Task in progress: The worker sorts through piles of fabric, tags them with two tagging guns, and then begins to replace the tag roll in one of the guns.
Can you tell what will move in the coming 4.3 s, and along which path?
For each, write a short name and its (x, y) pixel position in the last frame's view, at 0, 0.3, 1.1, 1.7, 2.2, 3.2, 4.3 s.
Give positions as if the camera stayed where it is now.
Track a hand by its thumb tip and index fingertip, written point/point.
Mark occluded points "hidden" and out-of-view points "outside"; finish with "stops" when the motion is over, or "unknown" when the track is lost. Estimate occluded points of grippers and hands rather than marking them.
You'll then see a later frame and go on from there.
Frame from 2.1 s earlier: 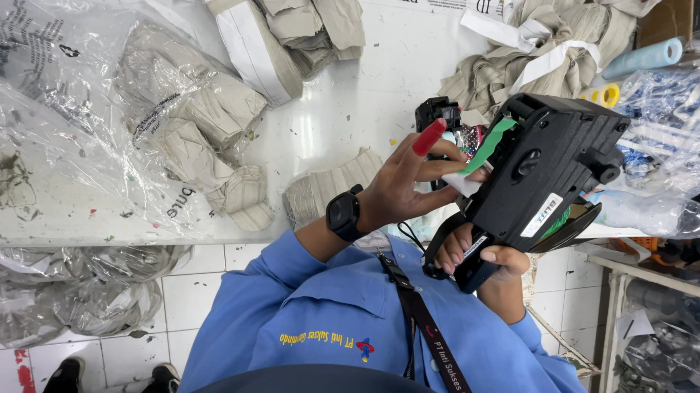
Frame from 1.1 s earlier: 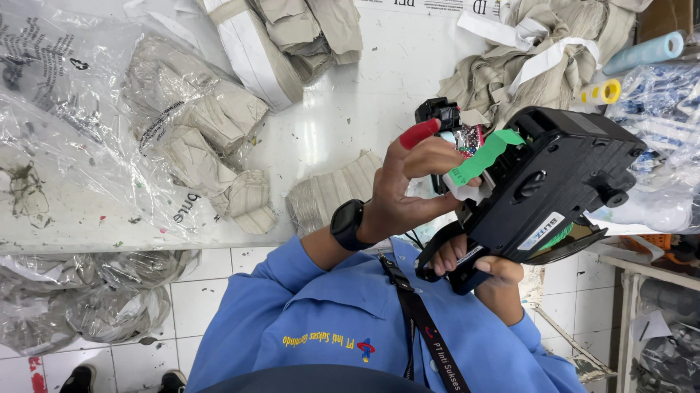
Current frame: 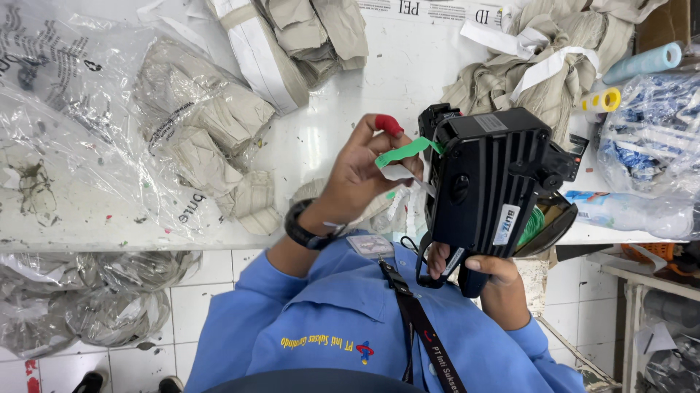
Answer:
black Blitz label gun: (489, 188) (509, 189) (521, 185) (487, 188) (469, 167) (546, 134) (522, 187)
green label strip with white backing: (402, 154) (434, 156) (463, 162) (435, 119) (407, 92) (459, 46) (433, 137)
left hand: (408, 186)/(398, 147) (445, 203)/(433, 145) (456, 231)/(456, 222) (446, 174)/(437, 131) (429, 157)/(413, 115) (441, 226)/(412, 189) (420, 234)/(398, 192)
right hand: (473, 272)/(445, 267) (491, 272)/(462, 266) (496, 261)/(470, 249) (465, 256)/(446, 239) (475, 229)/(437, 208) (501, 222)/(471, 208) (488, 263)/(456, 255)

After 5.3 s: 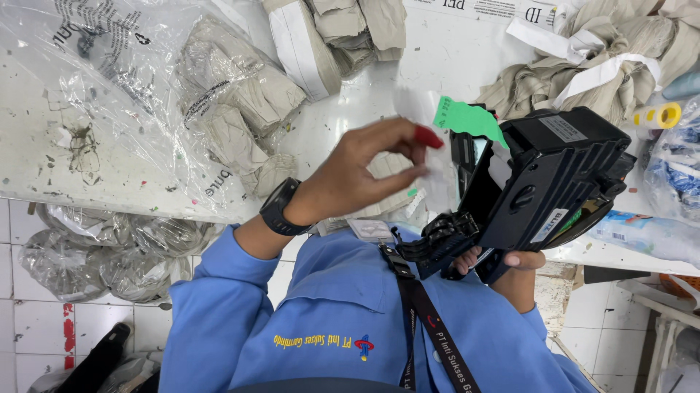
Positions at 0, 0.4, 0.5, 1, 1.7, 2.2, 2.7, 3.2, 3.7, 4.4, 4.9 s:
black Blitz label gun: (545, 188) (561, 172) (572, 168) (559, 167) (550, 164) (562, 160) (510, 181) (504, 173) (519, 176) (520, 168) (505, 154)
green label strip with white backing: (462, 118) (489, 103) (509, 89) (494, 87) (489, 80) (494, 80) (427, 133) (431, 109) (419, 179) (440, 158) hidden
left hand: (430, 180)/(439, 150) (385, 174)/(402, 146) (401, 179)/(410, 159) (465, 184)/(463, 165) (470, 196)/(462, 139) (444, 197)/(441, 131) (456, 183)/(450, 128) (448, 133)/(448, 97) (428, 184)/(437, 183) (454, 127)/(455, 91) (375, 109)/(370, 111)
right hand: (511, 269)/(477, 262) (522, 253)/(490, 243) (528, 248)/(498, 237) (505, 241)/(481, 225) (494, 233)/(481, 216) (503, 240)/(481, 226) (459, 248)/(451, 243) (468, 244)/(457, 237) (481, 244)/(461, 239) (500, 248)/(475, 244) (476, 225)/(460, 210)

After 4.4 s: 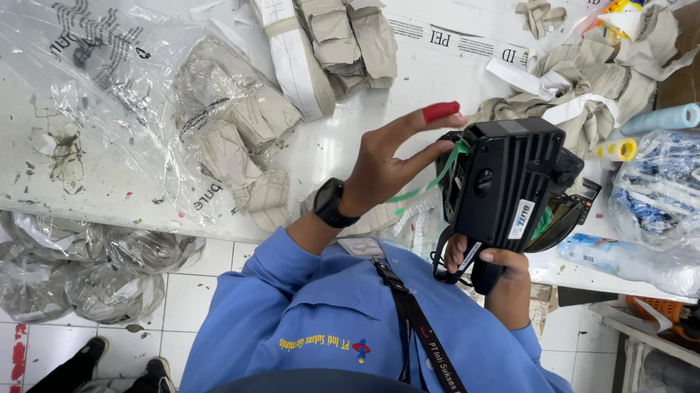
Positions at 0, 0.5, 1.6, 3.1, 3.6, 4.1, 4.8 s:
black Blitz label gun: (503, 191) (490, 178) (505, 169) (515, 175) (503, 174) (502, 174) (487, 181)
green label strip with white backing: (435, 178) hidden hidden (416, 157) (412, 157) (411, 149) (406, 150)
single green sticker: hidden hidden (526, 260) (531, 270) (525, 267) (521, 267) (497, 273)
left hand: (448, 151)/(450, 120) (375, 132)/(371, 134) (398, 176)/(413, 177) (439, 189)/(440, 182) (448, 187)/(440, 177) (441, 189)/(440, 165) (438, 183)/(437, 167)
right hand: (486, 265)/(462, 261) (464, 242)/(449, 229) (488, 239)/(465, 230) (503, 259)/(475, 254) (493, 256)/(464, 249) (488, 252)/(462, 250) (467, 258)/(448, 251)

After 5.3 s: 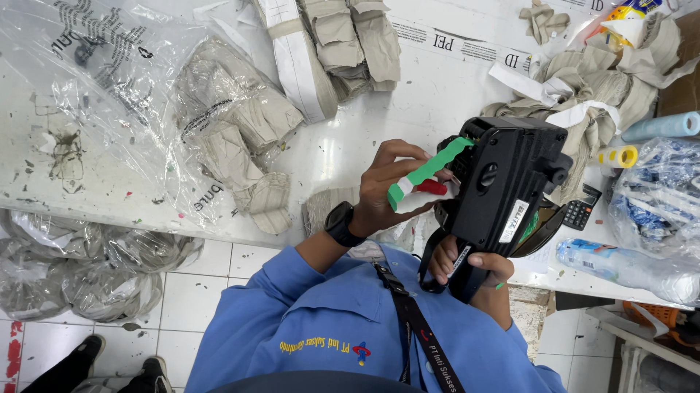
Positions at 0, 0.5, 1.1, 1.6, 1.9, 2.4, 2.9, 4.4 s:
black Blitz label gun: (503, 194) (502, 201) (511, 195) (513, 195) (513, 195) (516, 203) (517, 211) (516, 175)
green label strip with white backing: (424, 171) (426, 179) (437, 183) (440, 182) (442, 184) (443, 188) (435, 187) hidden
single green sticker: (500, 286) (495, 291) (503, 287) (504, 287) (504, 287) (501, 291) (500, 298) (490, 267)
left hand: (445, 198)/(443, 193) (446, 197)/(443, 185) (449, 203)/(444, 194) (449, 200)/(446, 193) (452, 206)/(442, 198) (458, 211)/(458, 201) (446, 217)/(451, 190) (441, 210)/(436, 173)
right hand: (474, 272)/(455, 266) (469, 279)/(449, 271) (478, 275)/(455, 266) (480, 274)/(457, 266) (479, 276)/(456, 268) (480, 280)/(461, 274) (474, 282)/(454, 277) (470, 235)/(458, 225)

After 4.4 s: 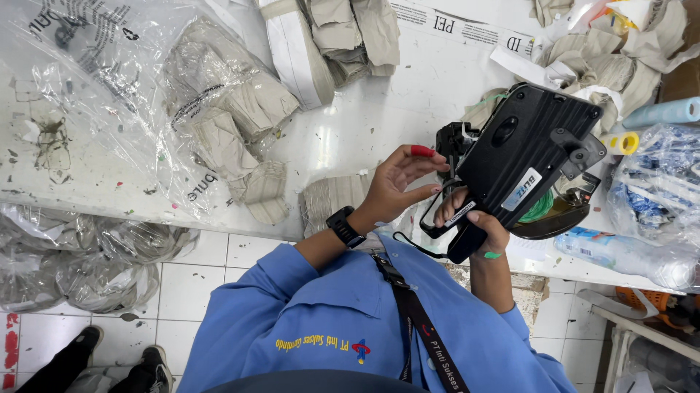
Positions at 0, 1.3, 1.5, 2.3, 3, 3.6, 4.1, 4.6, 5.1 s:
black Blitz label gun: (520, 162) (404, 255) (401, 260) (412, 265) (427, 254) (422, 240) (438, 253) (445, 260) (461, 237)
clump of green stickers: hidden (340, 208) (346, 217) (362, 221) (392, 212) (391, 202) (385, 203) (385, 208) (358, 196)
single green sticker: (491, 255) hidden hidden hidden hidden hidden hidden hidden (476, 298)
left hand: (443, 198)/(438, 160) (334, 150)/(403, 151) (346, 163)/(412, 168) (364, 165)/(425, 170) (383, 155)/(452, 159) (374, 141)/(446, 142) (366, 142)/(437, 139) (369, 142)/(433, 138) (368, 144)/(403, 145)
right hand: (471, 224)/(459, 213) (407, 260)/(400, 233) (401, 268)/(399, 238) (425, 267)/(425, 266) (440, 254)/(432, 252) (434, 248)/(428, 245) (425, 243)/(414, 232) (418, 264)/(426, 239) (457, 279)/(464, 274)

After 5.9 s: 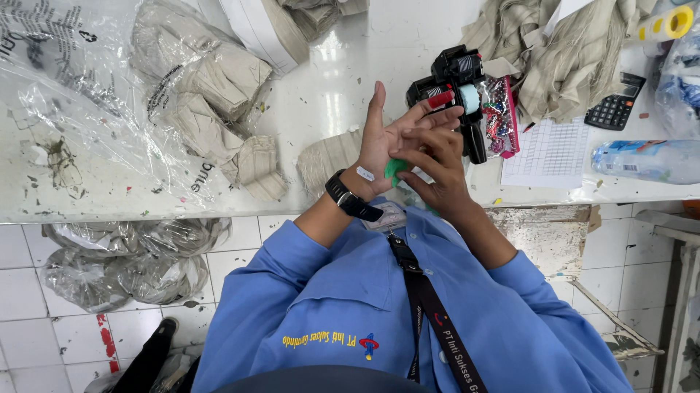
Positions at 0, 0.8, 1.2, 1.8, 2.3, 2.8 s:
clump of green stickers: (396, 170) (396, 165) (403, 181) (412, 204) (395, 188) (374, 189)
single green sticker: hidden (435, 207) (468, 165) (475, 153) (431, 115) (422, 162)
left hand: (380, 96)/(450, 105) (394, 83)/(386, 63) (464, 145)/(452, 103) (468, 159)/(438, 109) (428, 126)/(407, 98) (379, 120)/(353, 95)
right hand: (398, 177)/(396, 157) (397, 170)/(419, 147) (487, 104)/(521, 93) (530, 98)/(568, 96) (460, 132)/(461, 118) (428, 167)/(428, 166)

